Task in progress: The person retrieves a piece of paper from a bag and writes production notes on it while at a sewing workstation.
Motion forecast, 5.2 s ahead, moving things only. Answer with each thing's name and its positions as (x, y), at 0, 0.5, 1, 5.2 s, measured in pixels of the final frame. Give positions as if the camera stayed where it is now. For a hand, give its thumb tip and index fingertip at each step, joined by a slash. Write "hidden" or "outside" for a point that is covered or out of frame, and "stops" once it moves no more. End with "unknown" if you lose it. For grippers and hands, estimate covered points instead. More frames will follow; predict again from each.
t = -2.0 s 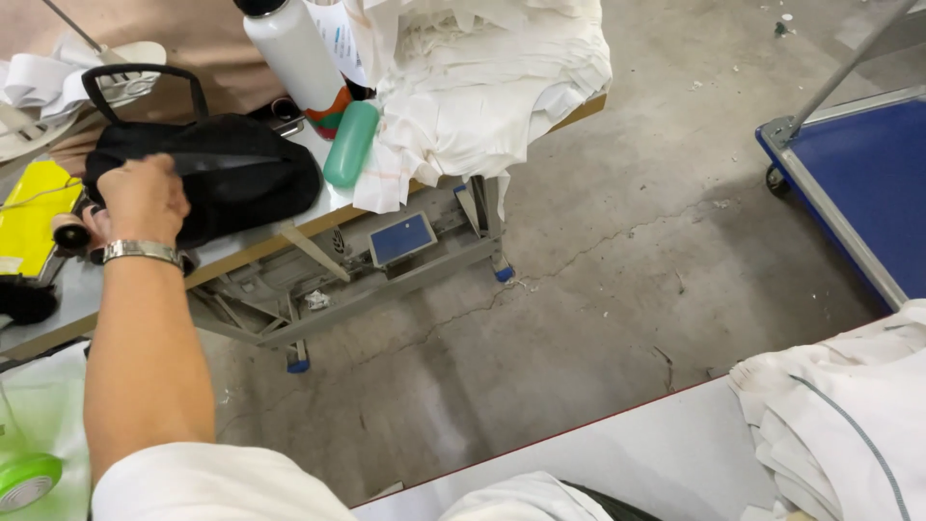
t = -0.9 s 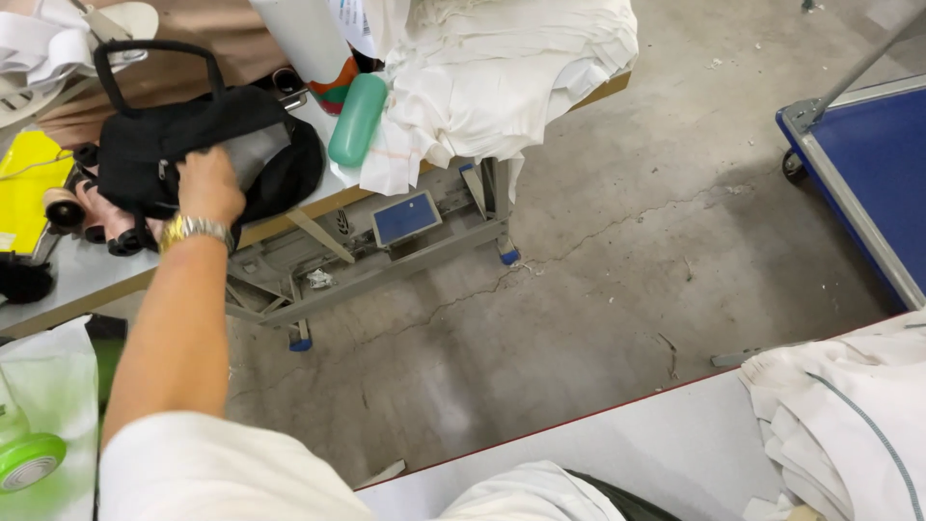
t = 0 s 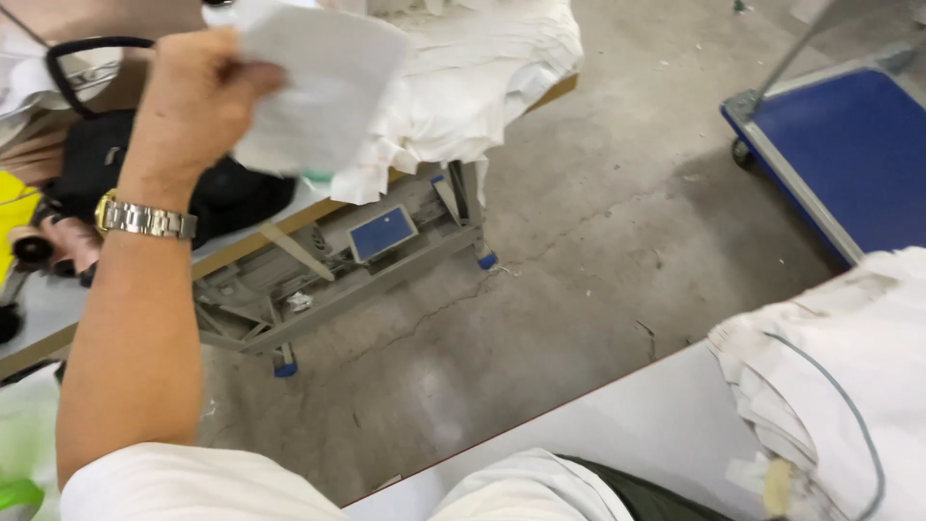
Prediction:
folded lined note paper: (315, 90) (561, 345) (773, 407) hidden
left hand: (279, 84)/(280, 89) (546, 265)/(539, 278) (209, 226)/(193, 193) (209, 247)/(205, 239)

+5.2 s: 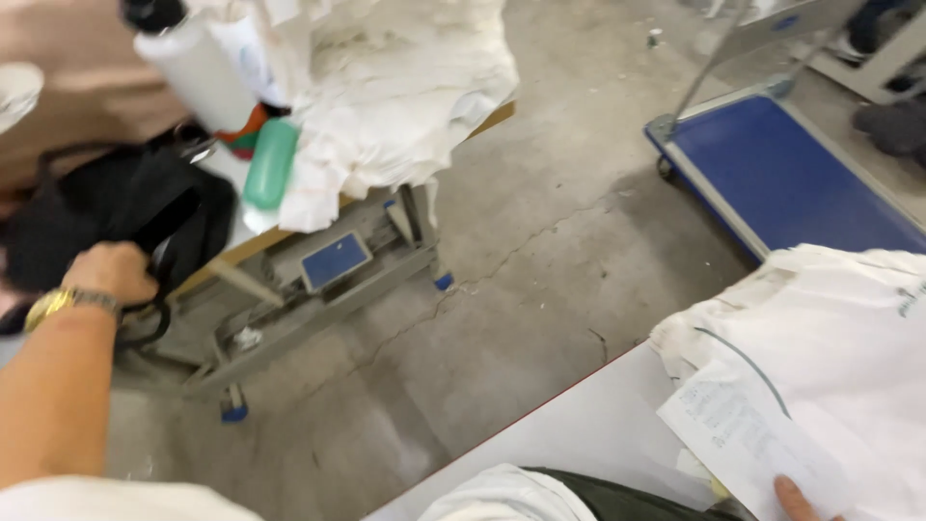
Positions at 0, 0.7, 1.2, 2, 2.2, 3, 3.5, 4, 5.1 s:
folded lined note paper: hidden (684, 410) (630, 453) (592, 503) outside outside outside outside (818, 348)
white handwritten bundle tag: hidden hidden (719, 470) (719, 470) (703, 470) (668, 448) (664, 435) (705, 455) (686, 460)

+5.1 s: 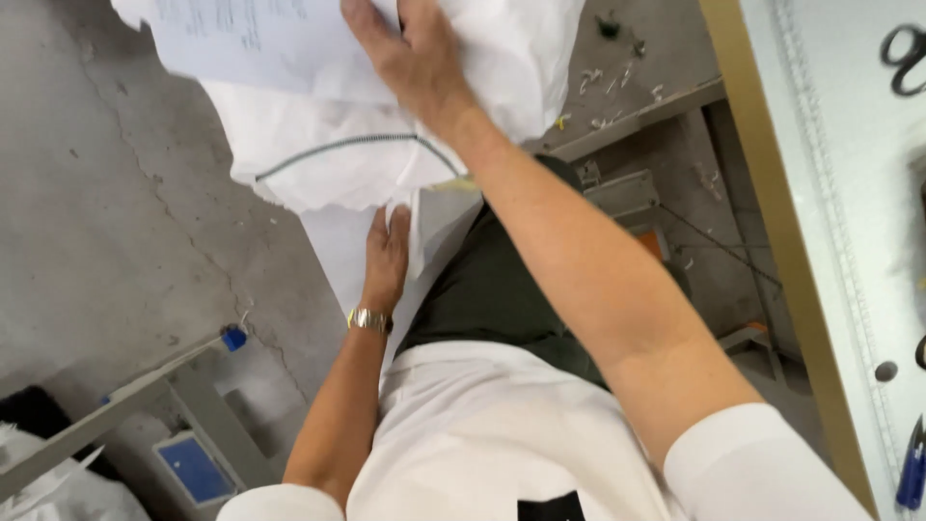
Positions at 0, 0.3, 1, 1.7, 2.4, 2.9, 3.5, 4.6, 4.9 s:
folded lined note paper: (275, 32) (282, 27) (283, 25) (283, 25) (283, 25) (312, 18) (400, 101) (844, 373) (902, 374)
clear pen with green cap: hidden hidden (466, 264) (463, 253) (582, 287) (748, 416) (791, 410) outside outside
white handwritten bundle tag: (420, 234) (413, 240) (411, 249) (415, 232) (403, 223) stops
left hand: (401, 217)/(381, 221) (396, 211)/(389, 229) (424, 233)/(429, 218) (430, 222)/(414, 229) (333, 233)/(330, 234) (315, 34)/outside (349, 118)/(338, 135) (851, 320)/(852, 257) (836, 304)/(839, 278)
right hand: (349, 10)/(354, 12) (380, 37)/(423, 36) (449, 198)/(443, 210) (464, 199)/(462, 197) (568, 272)/(546, 252) (748, 418)/(685, 368) (798, 383)/(711, 358) outside outside

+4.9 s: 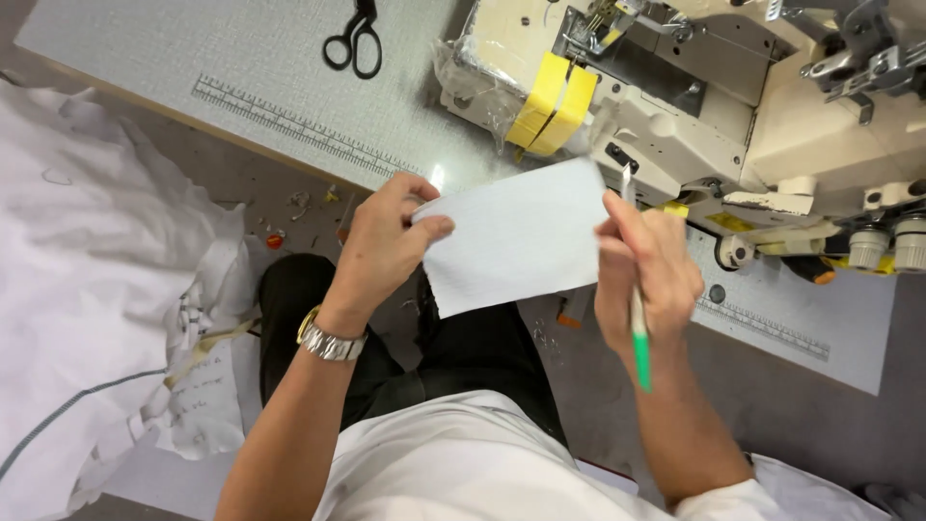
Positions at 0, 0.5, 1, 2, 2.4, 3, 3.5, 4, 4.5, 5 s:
folded lined note paper: (514, 236) (545, 220) (487, 221) (549, 220) stops
clear pen with green cap: (635, 282) (675, 354) (560, 246) (543, 221) (536, 209) (532, 216) (534, 215) (533, 219) stops
left hand: (450, 223)/(440, 203) (472, 204)/(469, 209) (450, 177)/(454, 170) (478, 206)/(451, 174) (465, 196)/(450, 182) stops
right hand: (591, 240)/(600, 197) (635, 344)/(566, 292) (534, 197)/(524, 171) (486, 183)/(502, 195) (478, 178)/(502, 192) (476, 180)/(499, 194) (485, 178)/(502, 195) (486, 180)/(504, 196) (489, 178)/(506, 195) (494, 176)/(511, 195)

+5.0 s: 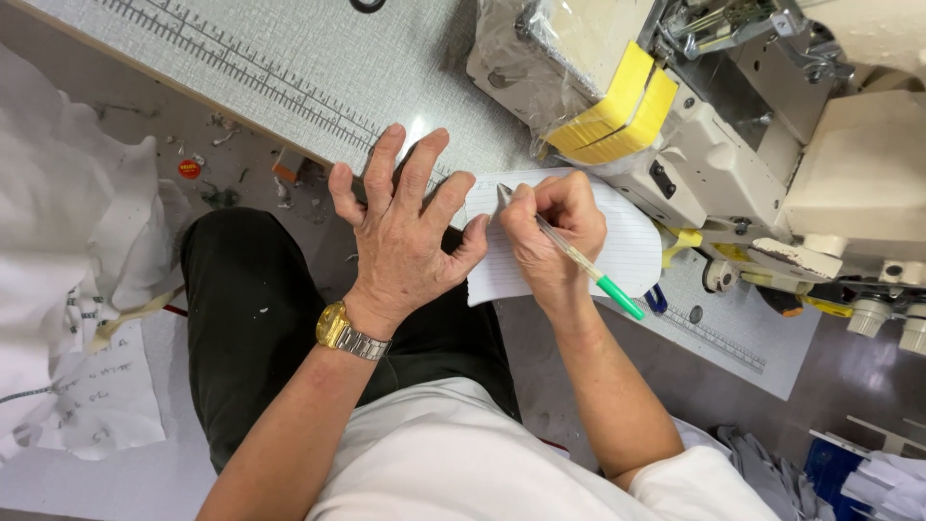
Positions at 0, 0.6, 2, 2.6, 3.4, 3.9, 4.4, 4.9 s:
clear pen with green cap: (572, 252) (571, 250) (573, 249) (589, 244) (591, 246) (625, 241) (612, 198) (583, 170)
left hand: (481, 208)/(463, 187) (483, 208)/(462, 186) (483, 208)/(462, 186) (484, 211)/(461, 188) (488, 210)/(489, 169) (487, 226)/(481, 171) outside outside
right hand: (521, 187)/(541, 217) (524, 189)/(537, 213) (526, 187)/(543, 213) (540, 182)/(556, 208) (538, 185)/(557, 212) (564, 174)/(570, 201) (575, 161)/(581, 171) (568, 148)/(578, 176)

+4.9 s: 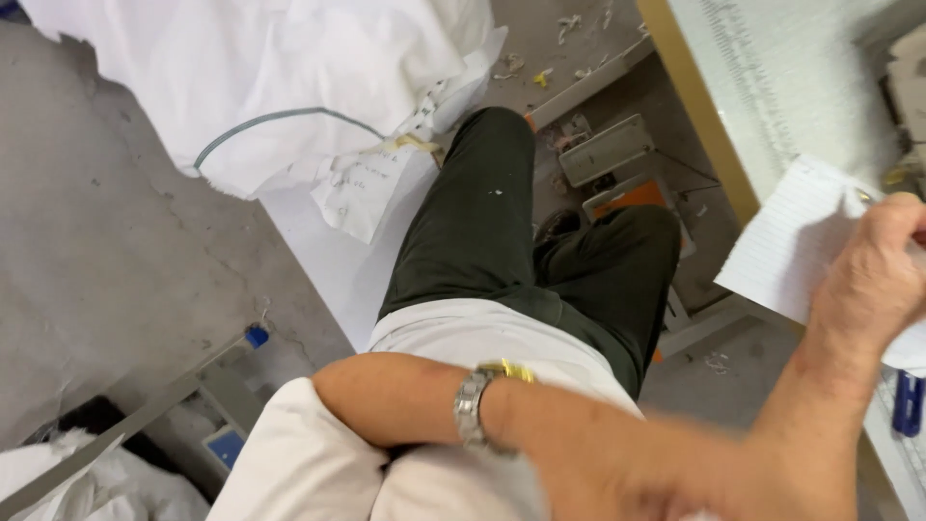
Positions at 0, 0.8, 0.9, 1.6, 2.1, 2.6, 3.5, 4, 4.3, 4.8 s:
clear pen with green cap: (909, 232) (890, 312) (884, 310) (883, 312) (887, 314) (889, 313) (902, 315) (899, 320) stops
left hand: (743, 481)/(813, 463) (796, 226)/(805, 209) (798, 222)/(805, 208) (790, 218)/(804, 207) stops
right hand: (904, 202)/(898, 234) (853, 229)/(859, 254) (844, 228)/(852, 254) (853, 227)/(856, 256) (860, 228)/(862, 256) (862, 230)/(863, 256) (872, 231)/(873, 260) stops

